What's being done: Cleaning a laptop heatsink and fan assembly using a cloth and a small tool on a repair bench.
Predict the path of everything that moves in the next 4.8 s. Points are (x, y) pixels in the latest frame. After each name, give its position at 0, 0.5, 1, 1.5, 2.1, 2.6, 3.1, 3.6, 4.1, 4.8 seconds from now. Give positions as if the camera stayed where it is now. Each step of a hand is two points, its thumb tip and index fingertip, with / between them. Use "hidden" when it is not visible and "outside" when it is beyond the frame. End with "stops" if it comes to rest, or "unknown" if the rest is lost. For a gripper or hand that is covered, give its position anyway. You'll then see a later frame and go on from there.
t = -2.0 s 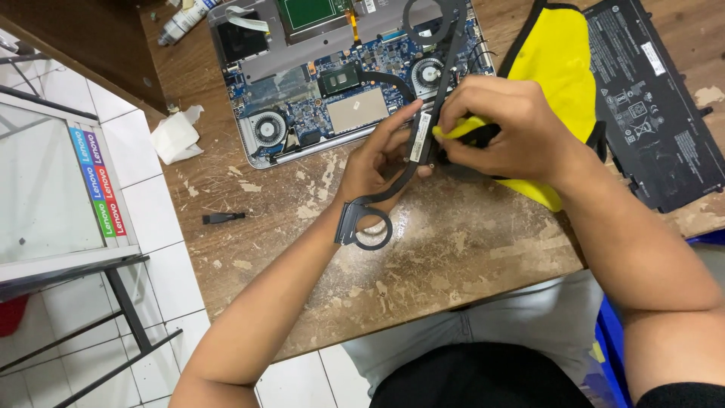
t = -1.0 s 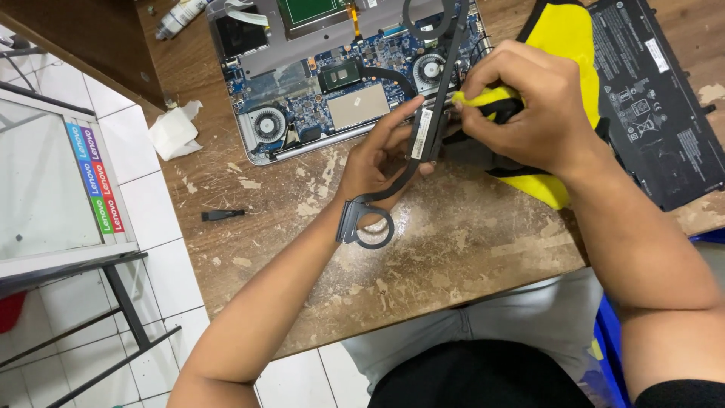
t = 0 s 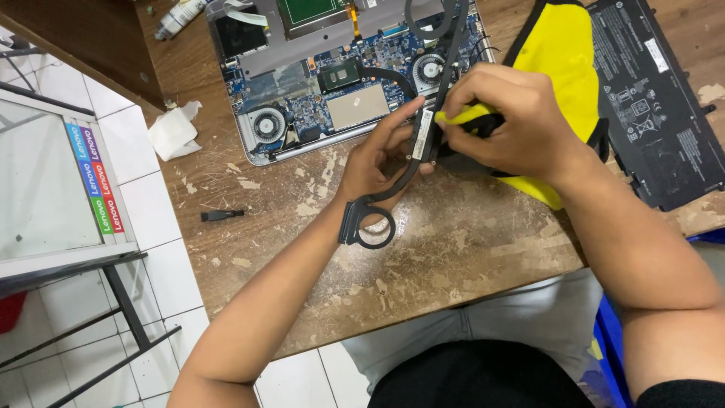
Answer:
right hand: (445, 116)/(456, 114) (457, 123)/(463, 122) (459, 125)/(464, 124) (449, 123)/(462, 123) (458, 131)/(462, 127) (444, 157)/(448, 152) (455, 146)/(455, 143) (440, 116)/(455, 118) (436, 150)/(444, 144) (433, 160)/(442, 153)

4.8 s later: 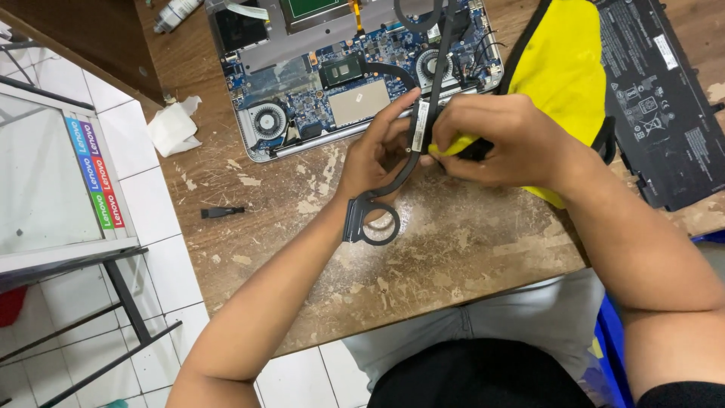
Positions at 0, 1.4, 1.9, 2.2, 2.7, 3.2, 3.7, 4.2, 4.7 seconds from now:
black laptop heatsink assembly: (421, 127) (432, 137) (433, 135) (435, 138) (434, 139) (404, 126) stops
yellow cloth with black trim: (553, 95) (556, 100) (556, 101) (549, 106) (549, 107) (544, 107) (552, 97) (550, 104) (555, 99)
left hand: (434, 158)/(414, 93) (438, 175)/(430, 107) (440, 172)/(430, 105) (441, 174)/(433, 107) (437, 175)/(433, 104) (398, 137)/(409, 93) (406, 134)/(409, 97) stops
right hand: (436, 158)/(445, 151) (449, 111)/(470, 110) (451, 112)/(470, 111) (476, 70)/(500, 78) (485, 62)/(507, 72) (474, 73)/(491, 76) (435, 115)/(450, 115) (466, 72)/(479, 83) (448, 97)/(459, 101)

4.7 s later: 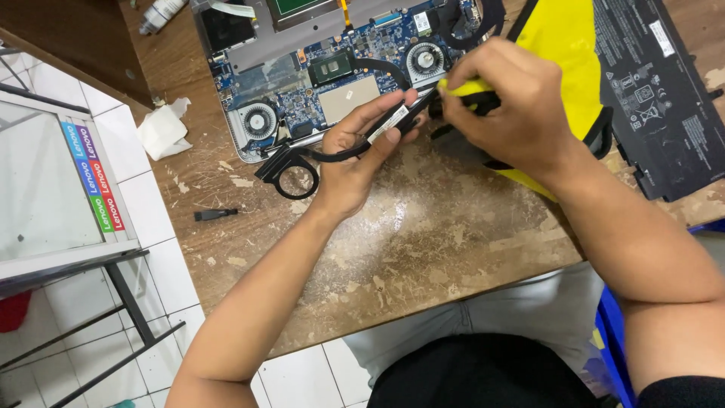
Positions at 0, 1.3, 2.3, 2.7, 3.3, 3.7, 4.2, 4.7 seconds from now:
black laptop heatsink assembly: (391, 126) (357, 120) (350, 137) stops
yellow cloth with black trim: (548, 91) (533, 105) (538, 103) (545, 97) (558, 84) (556, 87) (562, 77) (550, 102)
left hand: (400, 133)/(401, 95) (372, 119)/(370, 87) (375, 128)/(398, 106) (372, 126)/(393, 116) stops
right hand: (440, 91)/(450, 95) (490, 38)/(504, 49) (486, 37)/(508, 47) (476, 45)/(496, 57) (477, 49)/(492, 57) (470, 60)/(482, 65) (451, 83)/(461, 88) (509, 20)/(529, 31)

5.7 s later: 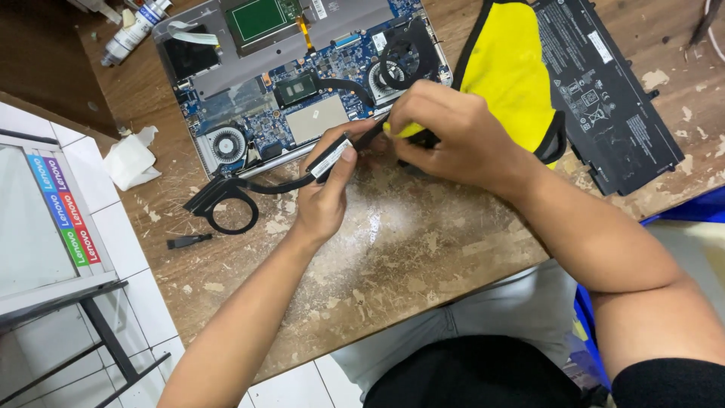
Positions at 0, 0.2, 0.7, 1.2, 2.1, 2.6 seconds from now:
black laptop heatsink assembly: (334, 159) (338, 157) (344, 156) (352, 156) (324, 155) (326, 158)
yellow cloth with black trim: (504, 86) (506, 87) (502, 88) (495, 97) (491, 109) (491, 110)
left hand: (347, 145)/(368, 125) (336, 143)/(367, 112) (327, 148)/(365, 108) (339, 158)/(379, 111) (354, 144)/(359, 131) (354, 147)/(362, 135)
right hand: (392, 131)/(396, 132) (391, 132)/(393, 132) (389, 130)/(389, 130) (371, 158)/(373, 158) (416, 79)/(430, 90) (429, 72)/(441, 81)

